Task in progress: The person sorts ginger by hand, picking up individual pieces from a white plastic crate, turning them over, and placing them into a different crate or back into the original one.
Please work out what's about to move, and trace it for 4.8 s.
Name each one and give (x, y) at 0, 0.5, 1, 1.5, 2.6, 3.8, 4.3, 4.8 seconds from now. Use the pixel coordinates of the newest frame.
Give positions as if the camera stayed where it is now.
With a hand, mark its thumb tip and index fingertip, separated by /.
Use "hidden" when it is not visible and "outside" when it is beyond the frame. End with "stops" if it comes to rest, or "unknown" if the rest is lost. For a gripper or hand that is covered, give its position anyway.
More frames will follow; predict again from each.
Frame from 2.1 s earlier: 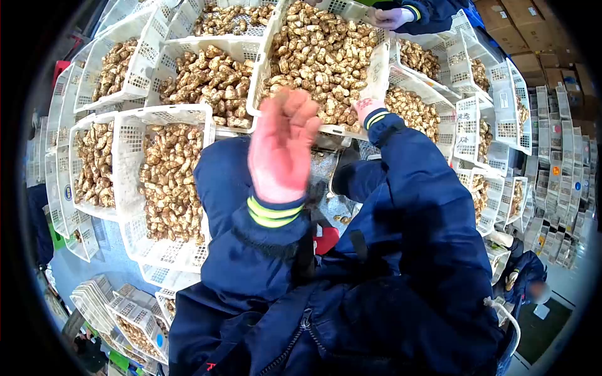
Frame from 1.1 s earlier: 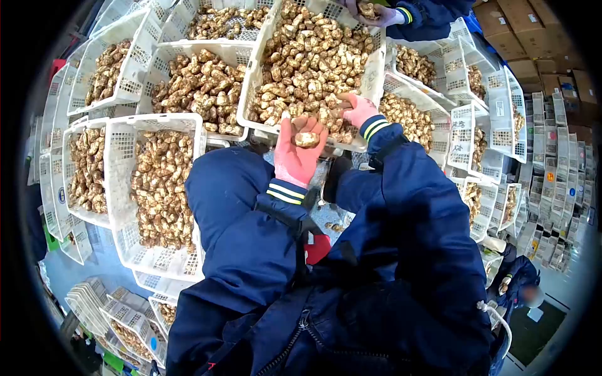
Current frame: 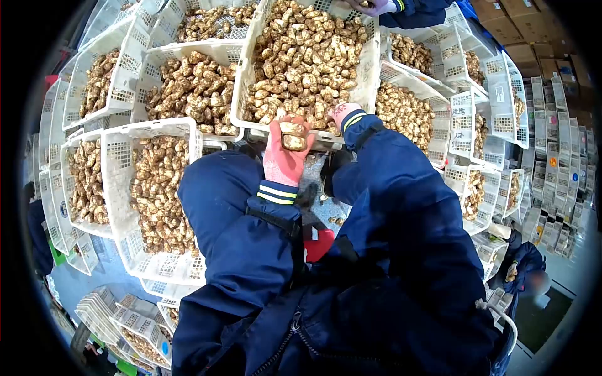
oblong tan ginger piece: (293, 129) (294, 124) (308, 130) (304, 127) hidden hidden hidden hidden
small pale ginger piece: hidden hidden hidden (317, 106) (333, 112) hidden hidden hidden
left hand: (271, 121)/(288, 115) (261, 122)/(287, 111) (294, 121)/(299, 115) (280, 120)/(300, 112) (280, 118)/(306, 113) (284, 129)/(294, 129) (291, 121)/(300, 119) (304, 113)/(307, 110)
right hand: (336, 117)/(332, 115) (334, 113)/(336, 106) (320, 128)/(308, 113) (319, 117)/(311, 97) (341, 118)/(332, 98) (338, 105)/(335, 97) (318, 100)/(322, 94) (330, 122)/(330, 118)

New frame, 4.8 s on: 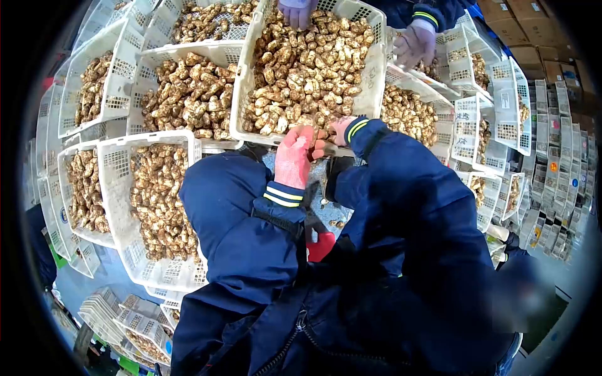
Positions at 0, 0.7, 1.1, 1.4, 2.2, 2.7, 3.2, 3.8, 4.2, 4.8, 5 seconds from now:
pale stubby ginger piece: hidden (328, 120) (348, 128) (432, 90) hidden hidden hidden hidden hidden hidden hidden
small brown ginger piece: hidden hidden hidden hidden hidden hidden hidden (295, 140) (287, 144) (281, 148) (285, 145)
left hand: (308, 129)/(310, 125) (266, 137)/(297, 126) (268, 139)/(299, 131) (281, 137)/(305, 126) (295, 139)/(313, 133) (258, 143)/(269, 129) (263, 125)/(275, 117) (285, 126)/(293, 122) (273, 125)/(277, 121) (271, 129)/(272, 123) (272, 125)/(273, 119)
right hand: (333, 131)/(333, 126) (347, 119)/(324, 102) (359, 133)/(341, 109) (409, 119)/(426, 101) (435, 86)/(423, 81) (337, 116)/(334, 113) (333, 135)/(340, 127) (304, 98)/(311, 97) (306, 96)/(309, 91) (267, 88)/(274, 82) (297, 66)/(284, 68)

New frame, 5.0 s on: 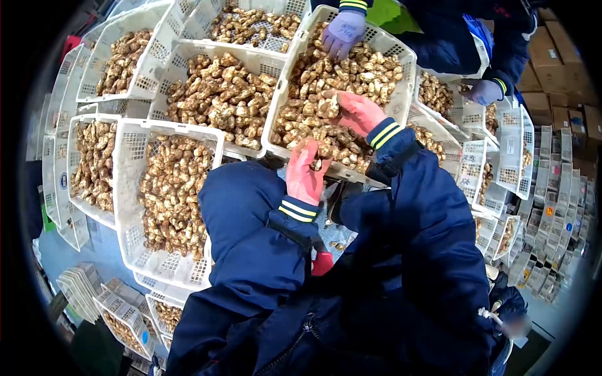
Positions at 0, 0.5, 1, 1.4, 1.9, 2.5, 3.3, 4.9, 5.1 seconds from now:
small brown ginger piece: (316, 164) (335, 181) (321, 170) (324, 176) (327, 176) (326, 175) hidden hidden hidden
pale stubby ginger piece: (329, 106) (324, 92) hidden hidden hidden hidden hidden hidden hidden
rounded tan ginger piece: hidden hidden hidden hidden hidden (300, 158) (408, 173) hidden hidden
left hand: (308, 143)/(308, 137) (327, 170)/(324, 160) (311, 163)/(306, 156) (315, 166)/(310, 156) (316, 163)/(316, 156) (311, 160)/(315, 153) (424, 189)/(420, 180) (329, 162)/(335, 157) (332, 162)/(339, 157)
right hand: (341, 93)/(326, 92) (328, 96)/(323, 78) (312, 121)/(311, 113) (332, 116)/(325, 107) (323, 125)/(319, 122) (306, 120)/(305, 114) (438, 163)/(441, 144) (418, 150)/(417, 137) (454, 127)/(443, 124)

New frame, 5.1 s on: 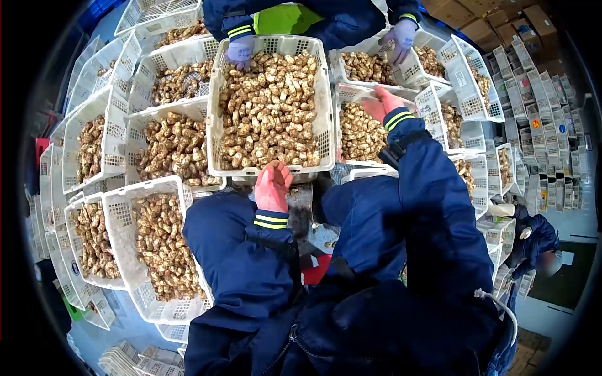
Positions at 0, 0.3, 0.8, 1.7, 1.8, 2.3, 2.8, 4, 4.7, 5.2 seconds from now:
long mottled ginger piece: hidden hidden hidden hidden hidden hidden (251, 177) (258, 186) (256, 189) (265, 188)
left hand: (268, 165)/(274, 159) (265, 165)/(272, 159) (246, 170)/(248, 164) (244, 165)/(250, 161) (244, 167)/(250, 163) (237, 173)/(243, 166) (237, 170)/(244, 165) (242, 164)/(248, 158) (240, 166)/(244, 158) (241, 160)/(264, 158)
right hand: (376, 83)/(365, 87) (298, 139)/(290, 139) (281, 173)/(280, 166) (260, 147)/(252, 144) (261, 145)/(256, 141) (246, 141)/(247, 132) (263, 155)/(252, 147) (266, 144)/(261, 136) (271, 145)/(270, 133) (280, 119)/(268, 106)

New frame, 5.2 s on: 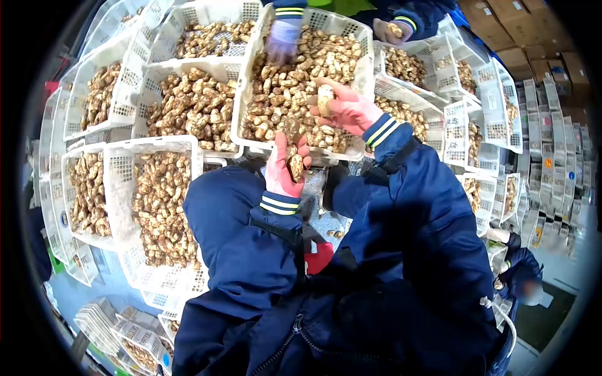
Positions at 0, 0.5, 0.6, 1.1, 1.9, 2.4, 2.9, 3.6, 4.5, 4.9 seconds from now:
long mottled ginger piece: (295, 167) (317, 170) (322, 171) (336, 191) hidden hidden hidden hidden hidden hidden
knobby brown ginger piece: (293, 132) (317, 131) (321, 134) (342, 141) hidden hidden hidden hidden hidden hidden
left hand: (276, 132)/(300, 136) (300, 134)/(320, 142) (306, 134)/(328, 143) (326, 145)/(349, 158) (391, 137)/(394, 130) (319, 146)/(333, 144) (260, 142)/(272, 137) (267, 139)/(278, 135) (273, 141)/(285, 134) (271, 136)/(282, 127)
right hand: (333, 99)/(317, 82) (430, 75)/(423, 79) (404, 78)/(397, 77) (348, 165)/(334, 134) (467, 176)/(464, 164) (358, 113)/(348, 104) (311, 108)/(317, 101) (305, 108)/(318, 98) (312, 125)/(306, 120) (312, 125)/(305, 119)

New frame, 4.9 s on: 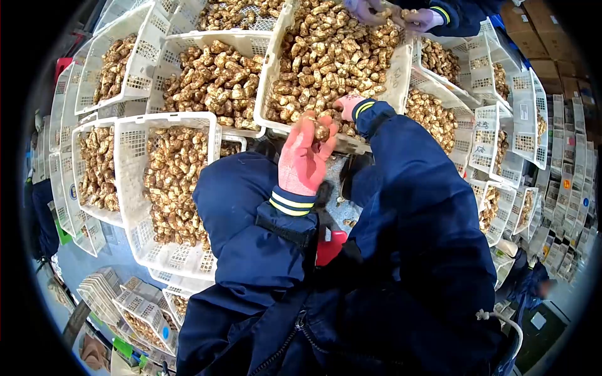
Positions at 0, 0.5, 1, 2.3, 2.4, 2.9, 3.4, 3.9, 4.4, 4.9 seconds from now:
rounded brown ginger piece: (320, 130) (140, 201) hidden hidden hidden hidden hidden hidden hidden hidden
oblong brown ginger piece: hidden hidden hidden (299, 134) (268, 137) hidden hidden hidden hidden hidden
left hand: (300, 122)/(313, 113) (127, 201)/(142, 165) (267, 140)/(290, 122) (271, 134)/(287, 119) (242, 138)/(255, 116) (152, 170)/(150, 160) (172, 168)/(177, 156) (157, 197)/(165, 178) (297, 148)/(314, 140) (244, 162)/(261, 144)
right hand: (342, 110)/(335, 103) (334, 112)/(341, 104) (334, 117)/(345, 107) (356, 102)/(351, 100) (352, 101)/(348, 100) (333, 92)/(338, 92) (345, 89)/(343, 85) (337, 130)/(332, 118) (323, 125)/(324, 124) (344, 114)/(338, 104)

